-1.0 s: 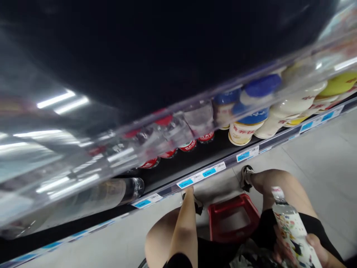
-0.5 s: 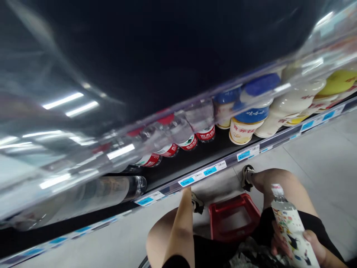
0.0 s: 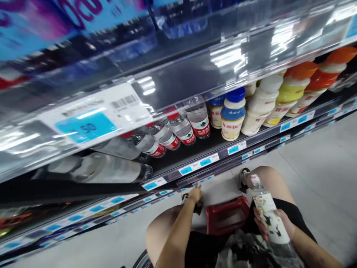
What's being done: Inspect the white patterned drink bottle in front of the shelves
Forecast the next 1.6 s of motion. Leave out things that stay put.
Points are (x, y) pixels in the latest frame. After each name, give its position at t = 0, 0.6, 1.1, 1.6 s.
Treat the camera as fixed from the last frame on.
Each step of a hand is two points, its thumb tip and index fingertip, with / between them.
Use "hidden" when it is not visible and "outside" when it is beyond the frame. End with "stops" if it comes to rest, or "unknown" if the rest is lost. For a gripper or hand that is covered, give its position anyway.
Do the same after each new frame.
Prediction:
white patterned drink bottle: (272, 220) (269, 224) (289, 255) (241, 195)
left hand: (203, 194)/(205, 190) (252, 211)/(246, 195) (296, 243)/(275, 223) (244, 193)/(227, 182)
right hand: (274, 212)/(260, 220) (267, 204)/(258, 227) (281, 226)/(264, 242) (285, 206)/(263, 204)

